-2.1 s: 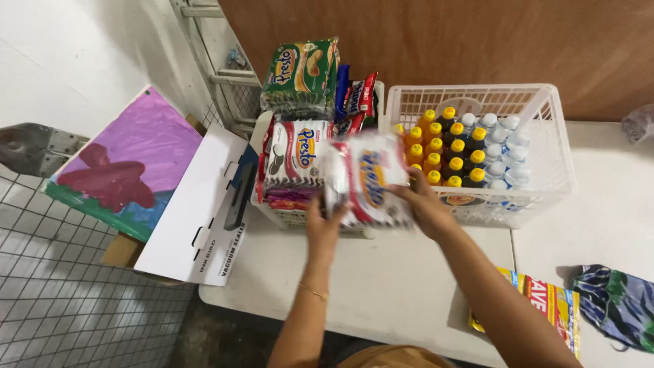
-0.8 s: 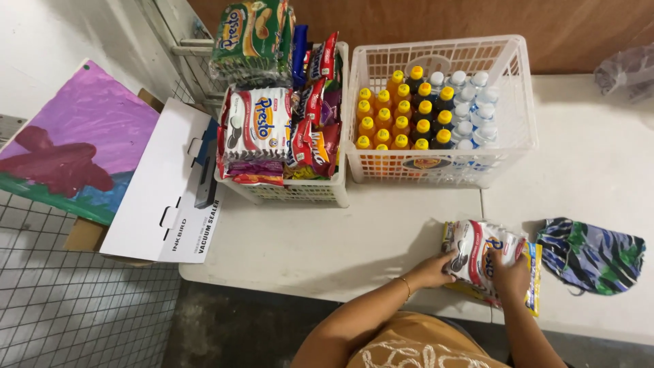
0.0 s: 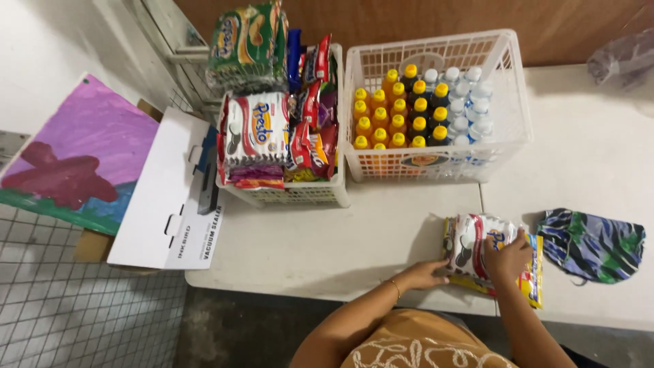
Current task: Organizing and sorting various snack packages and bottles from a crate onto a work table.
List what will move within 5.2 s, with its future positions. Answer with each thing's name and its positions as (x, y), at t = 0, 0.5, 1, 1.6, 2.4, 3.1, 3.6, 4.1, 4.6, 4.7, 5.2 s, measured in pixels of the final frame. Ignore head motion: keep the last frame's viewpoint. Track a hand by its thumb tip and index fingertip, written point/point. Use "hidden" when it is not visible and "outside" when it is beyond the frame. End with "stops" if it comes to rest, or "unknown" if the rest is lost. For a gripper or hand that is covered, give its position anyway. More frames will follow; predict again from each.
white Presto cookie pack: (485, 248) (488, 234) (488, 234) (488, 234) (488, 234) (488, 234) (486, 223) (516, 204) (532, 181) (536, 169) (541, 177)
yellow snack pack: (516, 276) (516, 276) (516, 276) (516, 276) (516, 276) (516, 276) (522, 264) (544, 239) (564, 218) (569, 209) (573, 212)
green Presto cookie pack: (245, 37) (245, 37) (245, 37) (254, 40) (462, 144) (491, 240) (488, 250) (522, 229) (543, 197) (550, 185) (577, 176)
blue-green striped cloth: (593, 245) (593, 245) (593, 245) (593, 245) (593, 245) (593, 245) (593, 233) outside stops
left hand: (453, 283)/(451, 262) (419, 215)/(421, 200) (244, 89)/(232, 79) (232, 51)/(229, 57) (430, 169)/(415, 152) (481, 254)/(460, 235) (489, 238)/(452, 236) (533, 215)/(493, 215) (565, 184)/(522, 185) (568, 177)/(526, 177) (535, 199)/(519, 190)
right hand: (488, 240)/(522, 228) (433, 186)/(461, 163) (298, 92)/(312, 59) (268, 59)/(285, 49) (481, 173)/(493, 158) (517, 267)/(524, 259) (551, 254)/(553, 235) (589, 239)/(596, 238) (574, 204)/(596, 222) (580, 196)/(598, 213) (595, 165)/(653, 175)

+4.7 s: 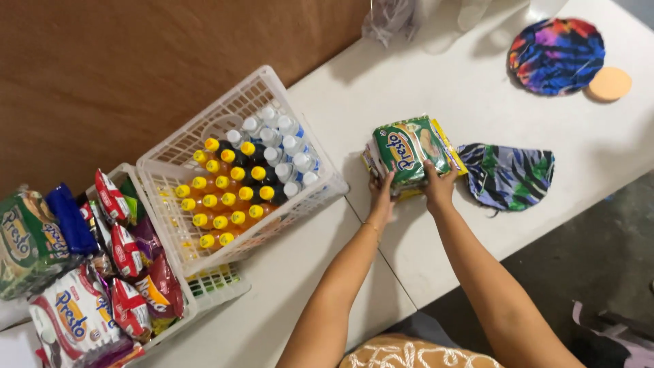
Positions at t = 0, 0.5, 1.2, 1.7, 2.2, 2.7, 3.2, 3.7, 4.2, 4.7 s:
white Presto cookie pack: (374, 162) (389, 156) stops
green Presto cookie pack: (410, 150) (416, 140) (423, 134) stops
green Presto cookie pack: (22, 240) (22, 240) (22, 240) (18, 235) (3, 255) outside (72, 267) (320, 223) (419, 219) (428, 223)
left hand: (395, 164)/(373, 170) (384, 195)/(374, 186) (36, 321)/(32, 309) (28, 272)/(22, 275) (39, 270)/(31, 271) (31, 291)/(16, 287) (125, 276)/(96, 253) (342, 250)/(297, 222) (418, 249)/(391, 217) (428, 252)/(405, 227)
right hand: (428, 158)/(453, 160) (406, 143)/(451, 132) (111, 251)/(104, 217) (58, 246)/(87, 211) (58, 253)/(71, 228) (65, 259)/(64, 232) (179, 248)/(179, 213) (384, 226)/(387, 198) (458, 238)/(462, 213) (461, 247)/(464, 225)

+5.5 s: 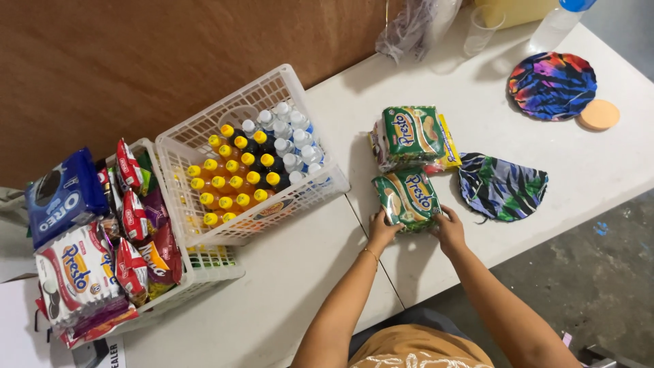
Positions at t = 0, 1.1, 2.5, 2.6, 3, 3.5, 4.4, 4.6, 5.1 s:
green Presto cookie pack: (408, 198) (422, 220) (422, 220) (422, 220) (422, 220) (422, 220) (422, 220) (422, 220) hidden
white Presto cookie pack: (78, 273) (78, 273) (62, 276) (55, 281) (4, 317) (156, 279) (438, 193) (436, 194) (422, 198)
left hand: (406, 225)/(388, 206) (227, 242)/(216, 229) (68, 304)/(53, 297) (64, 307)/(50, 300) (46, 331)/(27, 326) (167, 303)/(152, 291) (418, 226)/(399, 207) (417, 226)/(400, 207) (415, 227)/(392, 210)
right hand: (433, 214)/(440, 203) (236, 224)/(230, 203) (109, 276)/(110, 246) (102, 280)/(101, 250) (64, 306)/(54, 264) (216, 267)/(211, 223) (458, 210)/(465, 180) (455, 209)/(461, 185) (437, 215)/(443, 195)

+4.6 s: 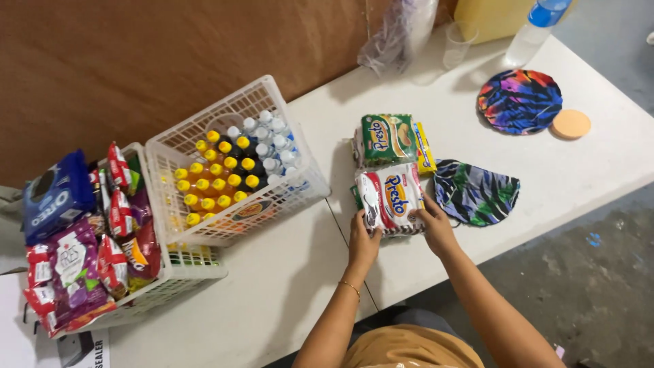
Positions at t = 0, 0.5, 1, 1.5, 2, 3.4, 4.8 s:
white Presto cookie pack: (391, 197) (386, 204) (388, 195) (393, 203) (400, 227) stops
blue Oreo pack: (57, 196) (57, 196) (57, 196) (57, 196) (57, 196) (58, 194) (57, 211)
left hand: (380, 229)/(364, 211) (382, 232)/(361, 215) (386, 213)/(369, 209) (351, 238)/(346, 228) (230, 252)/(230, 233) (49, 229)/(38, 226) (62, 242)/(48, 243)
right hand: (412, 213)/(419, 191) (404, 221)/(411, 202) (410, 207)/(414, 192) (394, 206)/(399, 187) (266, 225)/(256, 206) (85, 210)/(102, 184) (120, 204)/(127, 195)

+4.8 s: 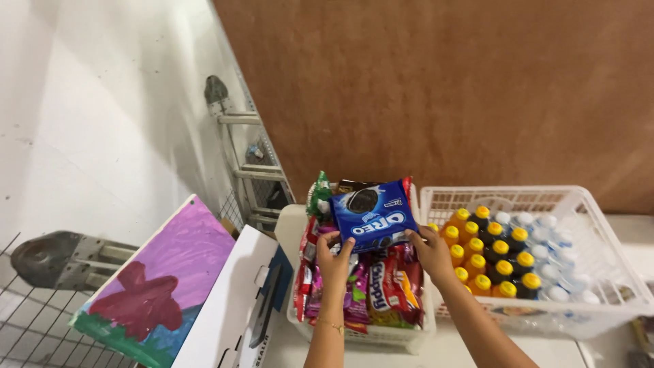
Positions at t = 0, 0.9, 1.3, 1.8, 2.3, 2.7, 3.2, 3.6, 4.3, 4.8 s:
blue Oreo pack: (373, 215) outside outside outside outside outside outside outside stops
left hand: (355, 240)/(339, 234) (586, 362)/(543, 328) outside outside outside outside outside/(610, 358) (550, 342)/(532, 324) (370, 299)/(365, 287) (338, 289)/(333, 277)
right hand: (408, 233)/(410, 227) outside outside outside outside outside outside (574, 345)/(587, 322) (423, 278)/(426, 259) (373, 274)/(382, 252)

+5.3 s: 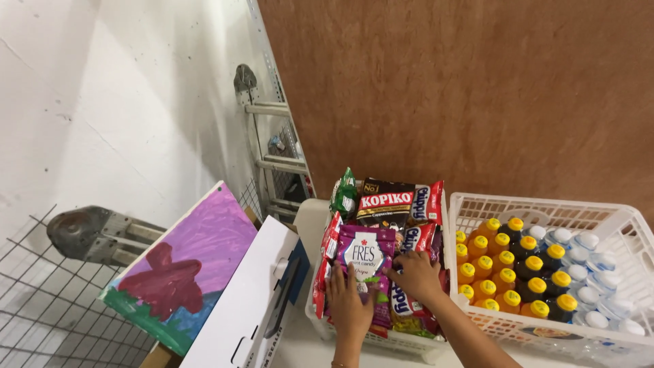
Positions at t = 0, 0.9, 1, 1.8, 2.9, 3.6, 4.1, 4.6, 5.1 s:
purple Fres candy bag: (364, 266) (398, 275) (409, 280) outside outside outside outside hidden hidden
left hand: (378, 282)/(350, 262) (387, 294)/(364, 269) (400, 300)/(375, 273) outside outside outside outside (405, 320)/(404, 327) (380, 303)/(352, 286)
right hand: (385, 272)/(396, 265) (424, 281)/(422, 277) (438, 286)/(437, 284) outside outside outside (608, 361)/(646, 357) (440, 316)/(445, 288) (374, 293)/(396, 263)

